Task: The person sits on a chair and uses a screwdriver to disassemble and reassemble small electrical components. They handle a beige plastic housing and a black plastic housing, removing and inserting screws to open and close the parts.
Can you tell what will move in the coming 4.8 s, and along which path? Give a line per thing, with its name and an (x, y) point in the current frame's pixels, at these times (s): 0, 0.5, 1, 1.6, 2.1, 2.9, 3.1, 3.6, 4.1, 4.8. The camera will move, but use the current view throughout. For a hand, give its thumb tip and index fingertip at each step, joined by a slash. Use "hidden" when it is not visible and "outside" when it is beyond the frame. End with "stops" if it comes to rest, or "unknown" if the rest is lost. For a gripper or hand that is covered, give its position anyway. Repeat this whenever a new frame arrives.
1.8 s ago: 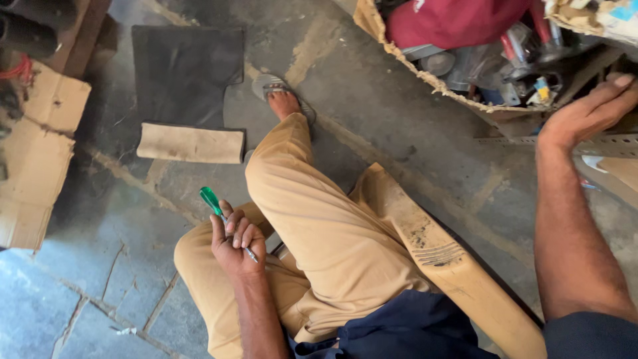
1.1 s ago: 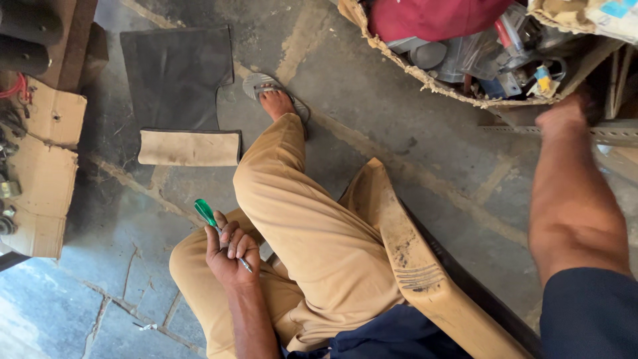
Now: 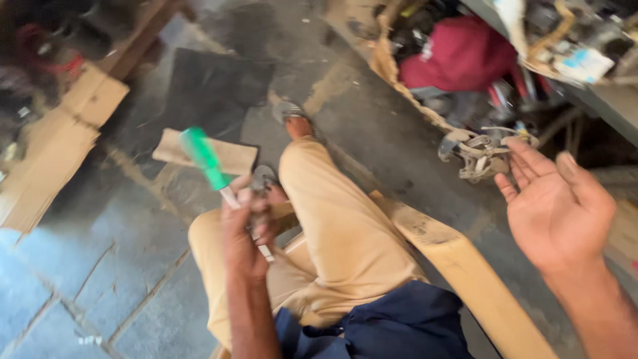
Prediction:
green-handled screwdriver: (222, 186) (133, 218) (150, 246) (174, 254) (183, 181) (243, 209) (234, 198) (266, 184) (236, 192) (230, 219)
black and beige switch housing with wires: (477, 155) (167, 240) (187, 248) (195, 238) (169, 244) (164, 244) (166, 245) (208, 245) (224, 237) (219, 267)
left hand: (248, 199)/(247, 180) (162, 251)/(202, 209) (172, 254)/(199, 233) (194, 250)/(194, 226) (169, 255)/(187, 231) (164, 275)/(162, 232) (174, 269)/(165, 235) (230, 269)/(185, 227) (222, 280)/(212, 222) (186, 253)/(207, 227)
right hand: (572, 160)/(513, 146) (210, 214)/(187, 205) (225, 236)/(222, 228) (247, 279)/(256, 290) (238, 277)/(239, 276) (264, 220)/(274, 223) (230, 225)/(233, 226) (272, 215)/(270, 185) (241, 212)/(256, 220) (238, 233)/(246, 234)

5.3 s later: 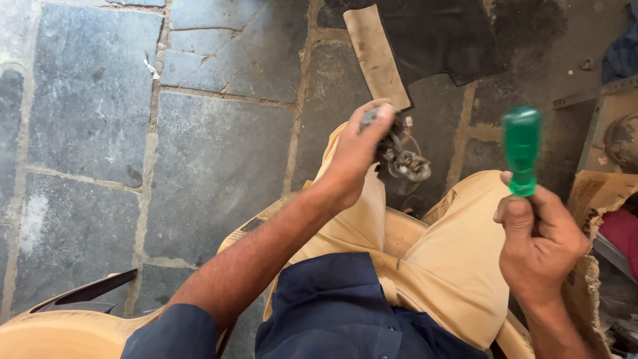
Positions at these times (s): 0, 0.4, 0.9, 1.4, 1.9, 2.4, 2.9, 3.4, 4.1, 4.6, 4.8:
green-handled screwdriver: (522, 186) (435, 207) (415, 210) (411, 197) (401, 180) (369, 140) (376, 155) (393, 175) (568, 218) (516, 201) (509, 207)
black and beige switch housing with wires: (395, 147) (399, 123) (395, 136) (381, 130) (364, 107) (329, 80) (335, 95) (360, 122) (335, 75) (340, 51) (403, 94)
left hand: (388, 111)/(394, 108) (362, 98)/(397, 111) (356, 109)/(386, 114) (343, 108)/(372, 117) (312, 83)/(349, 91) (291, 73)/(311, 78) (299, 80)/(320, 91) (323, 103)/(339, 117) (289, 55)/(322, 59) (293, 51)/(317, 43) (364, 94)/(384, 77)
right hand: (512, 194)/(507, 186) (438, 218)/(446, 207) (417, 219)/(424, 213) (415, 207)/(428, 215) (422, 202)/(439, 219) (492, 212)/(487, 207) (495, 212)/(476, 199) (487, 216)/(470, 206) (598, 198)/(567, 203) (535, 190)/(513, 168) (492, 200)/(490, 205)

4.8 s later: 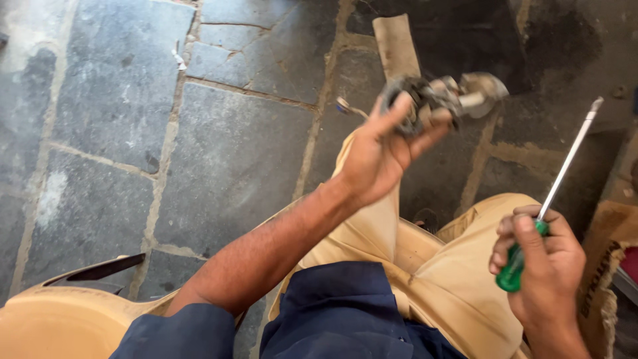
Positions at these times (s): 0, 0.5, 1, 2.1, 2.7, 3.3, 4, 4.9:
green-handled screwdriver: (538, 226) (555, 230) (570, 240) (581, 260) (568, 273) (554, 247) (532, 235) (527, 252)
black and beige switch housing with wires: (439, 102) (487, 194) (502, 198) (511, 201) (500, 204) (513, 194) (489, 207) (533, 221)
left hand: (399, 99)/(420, 82) (448, 148)/(478, 157) (465, 160)/(493, 149) (446, 146)/(489, 172) (437, 141)/(485, 164) (489, 216)/(502, 156) (475, 235)/(520, 185) (491, 249)/(517, 193)
right hand: (521, 217)/(517, 222) (506, 227)/(538, 224) (501, 234)/(559, 222) (497, 238)/(571, 232) (483, 246)/(561, 246) (483, 225)/(544, 230) (471, 232)/(515, 222) (601, 219)/(535, 199)

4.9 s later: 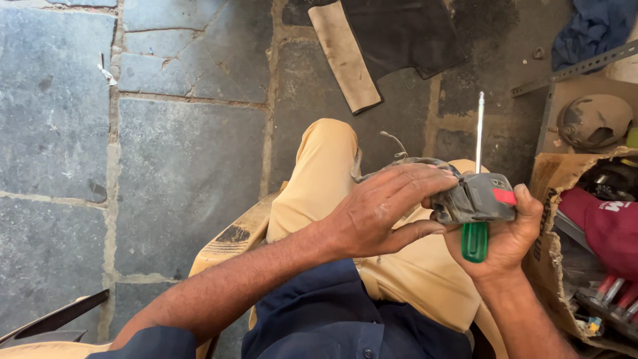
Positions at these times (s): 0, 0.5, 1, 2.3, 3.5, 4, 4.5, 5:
green-handled screwdriver: (476, 227) (480, 234) (478, 242) (463, 236) (466, 214) (458, 186) (449, 186) (493, 213)
black and beige switch housing with wires: (474, 198) (481, 206) (478, 214) (460, 205) (416, 246) (413, 211) (366, 137) (356, 140)
left hand: (439, 232)/(451, 177) (445, 238)/(460, 184) (434, 252)/(455, 188) (438, 236)/(452, 171) (435, 251)/(435, 206) (417, 227)/(416, 198) (339, 99)/(358, 119) (317, 104)/(343, 113)
right hand: (531, 187)/(475, 176) (542, 198)/(483, 184) (529, 210)/(480, 200) (513, 213)/(468, 186) (431, 217)/(448, 210) (444, 184)/(439, 187) (440, 188)/(451, 161) (497, 233)/(514, 211)

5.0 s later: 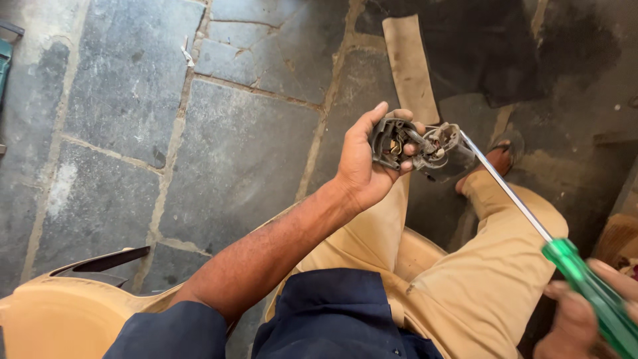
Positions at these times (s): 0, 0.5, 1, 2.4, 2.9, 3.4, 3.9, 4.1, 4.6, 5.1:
green-handled screwdriver: (558, 250) (525, 270) (521, 254) (528, 264) (524, 257) (503, 248) (486, 242) (501, 239) (497, 246) (494, 246)
black and beige switch housing with wires: (414, 145) (420, 169) (426, 167) (431, 175) (431, 174) (428, 177) (420, 171) (422, 173) (426, 177) (425, 182)
left hand: (379, 100)/(405, 114) (411, 120)/(420, 142) (414, 120)/(426, 144) (420, 126)/(439, 150) (419, 125)/(439, 149) (418, 130)/(434, 156) (411, 128)/(429, 152) (411, 128)/(428, 152) (416, 132)/(432, 158) (416, 139)/(432, 164)
right hand: (558, 274)/(586, 253) (593, 303)/(551, 279) (560, 295)/(551, 271) (539, 311)/(571, 280) (538, 312)/(556, 289) (533, 295)/(561, 288) (502, 294)/(513, 280) (527, 283)/(555, 259) (510, 287)/(537, 267) (508, 289)/(532, 273)

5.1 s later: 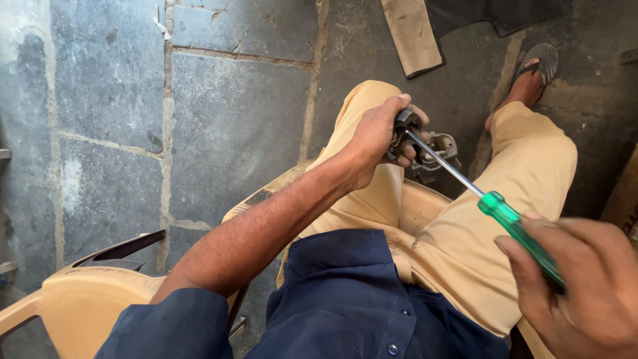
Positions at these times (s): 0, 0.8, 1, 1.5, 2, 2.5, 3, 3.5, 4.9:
green-handled screwdriver: (490, 203) (488, 211) (484, 209) (476, 211) (480, 215) (462, 201) (465, 198) (491, 213) (455, 195)
left hand: (401, 97)/(422, 122) (405, 95)/(427, 121) (403, 99)/(426, 123) (402, 96)/(425, 121) (407, 116)/(423, 138) (403, 119)/(417, 136) (405, 111)/(419, 128) (407, 100)/(427, 115) (396, 100)/(413, 113)
right hand: (507, 246)/(531, 228) (501, 257)/(550, 235) (498, 260)/(533, 232) (519, 263)/(494, 232) (487, 246)/(494, 208) (468, 214)/(463, 185) (487, 224)/(464, 191) (497, 228)/(500, 200) (461, 219)/(455, 182)

